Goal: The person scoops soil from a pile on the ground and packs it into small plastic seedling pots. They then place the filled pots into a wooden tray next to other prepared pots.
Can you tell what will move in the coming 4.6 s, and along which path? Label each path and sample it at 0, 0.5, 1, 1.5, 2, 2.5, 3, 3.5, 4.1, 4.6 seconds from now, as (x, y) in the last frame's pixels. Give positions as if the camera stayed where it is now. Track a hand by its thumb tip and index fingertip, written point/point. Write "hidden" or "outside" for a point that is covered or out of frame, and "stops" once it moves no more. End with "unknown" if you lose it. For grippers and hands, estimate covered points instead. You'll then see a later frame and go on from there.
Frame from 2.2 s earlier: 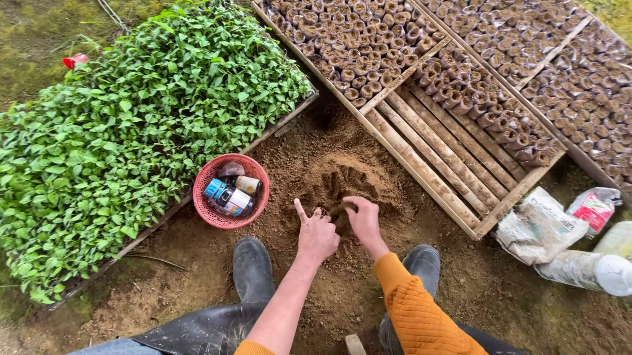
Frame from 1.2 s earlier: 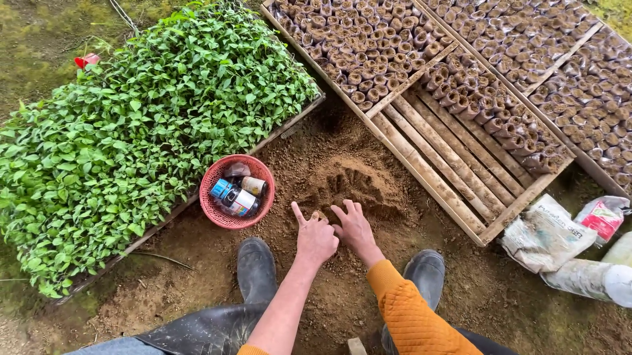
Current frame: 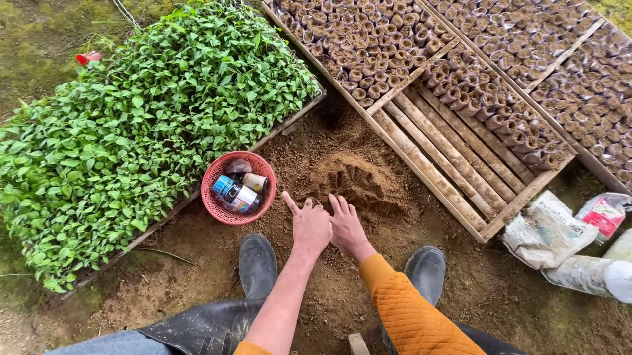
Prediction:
small soil-filled plastic seedling pot: (313, 204) (333, 213) (332, 211) (321, 214) (337, 214) (339, 216) (340, 216) (333, 225) (325, 218) (325, 218)
left hand: (326, 223)/(323, 219) (342, 233)/(340, 229) (340, 231)/(339, 228) (331, 234)/(330, 230) (345, 233)/(345, 220) (343, 237)/(347, 226) (335, 220)/(341, 217) (326, 209)/(337, 220) (321, 203)/(331, 214) (322, 204)/(333, 213)
right hand: (336, 229)/(323, 215) (346, 206)/(347, 197) (350, 232)/(360, 212) (336, 225)/(334, 207) (346, 214)/(344, 203) (352, 226)/(332, 208) (347, 221)/(343, 208) (335, 222)/(330, 217) (353, 227)/(363, 212) (350, 212)/(347, 207)

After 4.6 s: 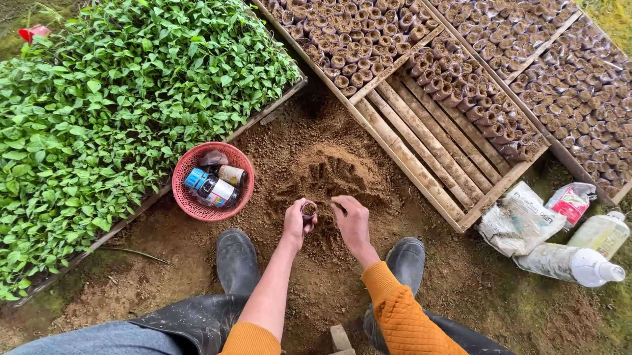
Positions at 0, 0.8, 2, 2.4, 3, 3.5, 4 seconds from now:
small soil-filled plastic seedling pot: (308, 211) (314, 209) (318, 201) (318, 200) (313, 206) (297, 208) (310, 208)
left hand: (305, 197)/(316, 206) (316, 195)/(324, 204) (316, 186)/(325, 194) (314, 184)/(322, 194) (311, 189)/(318, 196) (295, 196)/(301, 201) (308, 193)/(318, 197)
right hand: (334, 205)/(330, 200) (322, 213)/(315, 206) (314, 209)/(318, 203) (315, 208)/(321, 202) (311, 218)/(310, 203) (326, 217)/(321, 210) (310, 208)/(309, 198)

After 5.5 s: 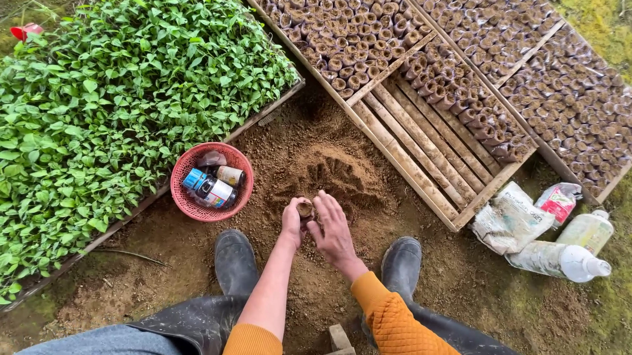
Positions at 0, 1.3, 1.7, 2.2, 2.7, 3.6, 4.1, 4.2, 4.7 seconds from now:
left hand: (301, 198)/(310, 204) (311, 194)/(321, 200) stops
right hand: (308, 222)/(311, 199) (312, 223)/(315, 202) (311, 225)/(314, 204) (311, 227)/(311, 207) (311, 226)/(314, 209) (320, 218)/(325, 201) (316, 221)/(319, 207) (318, 221)/(321, 206) (316, 222)/(313, 211)

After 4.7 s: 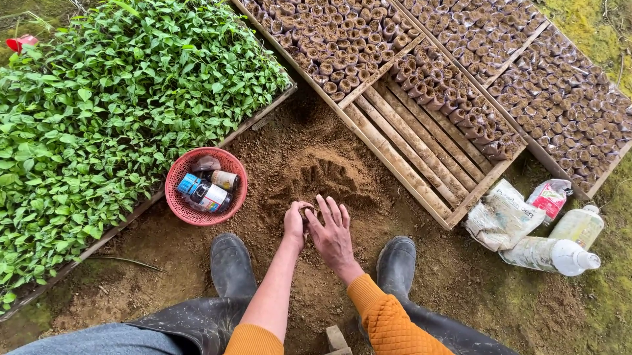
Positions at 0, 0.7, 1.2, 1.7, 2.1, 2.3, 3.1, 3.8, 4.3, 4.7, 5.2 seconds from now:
small soil-filled plastic seedling pot: (306, 214) (309, 215) (333, 206) (455, 132) (448, 108) (449, 104) (444, 111) stops
left hand: (302, 202)/(313, 206) (306, 203)/(316, 208) (314, 186)/(336, 197) (340, 219)/(312, 194) (339, 222)/(313, 197) (339, 221)/(315, 196) (338, 221)/(314, 196) (279, 195)/(271, 186) (308, 217)/(295, 205) (303, 193)/(307, 209) (283, 193)/(293, 199)
right hand: (310, 223)/(306, 212) (312, 219)/(308, 213) (326, 214)/(324, 199) (445, 131)/(447, 129) (442, 105)/(452, 100) (440, 102)/(454, 100) (449, 114)/(476, 103) (323, 232)/(351, 224) (317, 220)/(322, 210) (311, 205)/(314, 196) (321, 230)/(320, 206)

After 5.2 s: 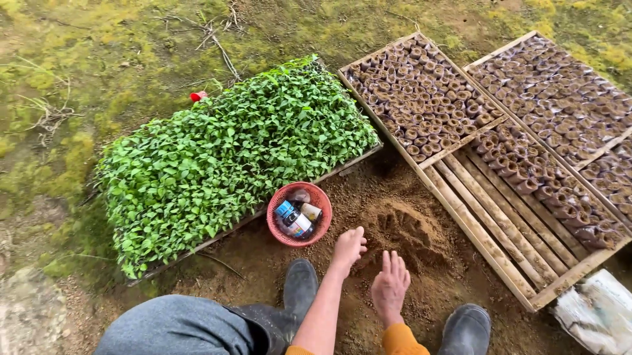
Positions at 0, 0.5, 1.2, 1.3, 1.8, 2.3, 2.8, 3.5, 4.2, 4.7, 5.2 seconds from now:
small clear plastic seedling pot: hidden hidden hidden hidden (338, 205) (343, 229) (339, 228) (382, 230) (411, 240) (422, 233) (413, 236)
left hand: (360, 228)/(366, 237) (280, 230)/(277, 221) (273, 224)/(279, 225) (275, 222)/(280, 225) (335, 211)/(331, 213) (345, 237)/(345, 233) (338, 228)/(337, 223) (379, 225)/(375, 218) (409, 236)/(408, 222) (412, 231)/(409, 227) (409, 232)/(400, 223)
right hand: (385, 274)/(388, 251) (381, 275)/(386, 257) (388, 275)/(393, 257) (388, 272)/(393, 255) (387, 239)/(388, 229) (347, 228)/(346, 224) (340, 231)/(338, 226) (384, 241)/(388, 233) (415, 239)/(413, 236) (428, 236)/(429, 235) (422, 239)/(424, 238)

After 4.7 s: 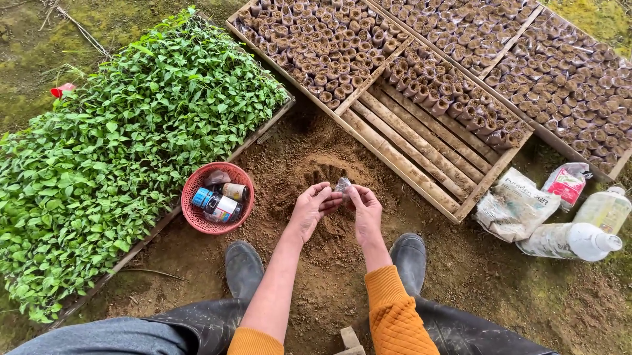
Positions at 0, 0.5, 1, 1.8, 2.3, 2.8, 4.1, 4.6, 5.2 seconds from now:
small clear plastic seedling pot: (343, 186) (335, 191) (333, 194) (336, 195) (329, 198) (335, 203) (317, 209) (328, 206) (312, 213)
left hand: (331, 188)/(330, 183) (330, 189)/(321, 181) (325, 188)/(318, 180) (319, 185)/(317, 186) (323, 194)/(312, 184) (333, 196)/(326, 189) (332, 228)/(328, 222) (339, 229)/(334, 219) (326, 237)/(317, 228)
right hand: (349, 188)/(351, 186) (343, 193)/(346, 190) (344, 195)/(342, 193) (349, 196)/(346, 195) (344, 200)/(341, 199) (330, 205)/(334, 190) (342, 198)/(353, 178) (334, 203)/(332, 193) (324, 216)/(329, 196)

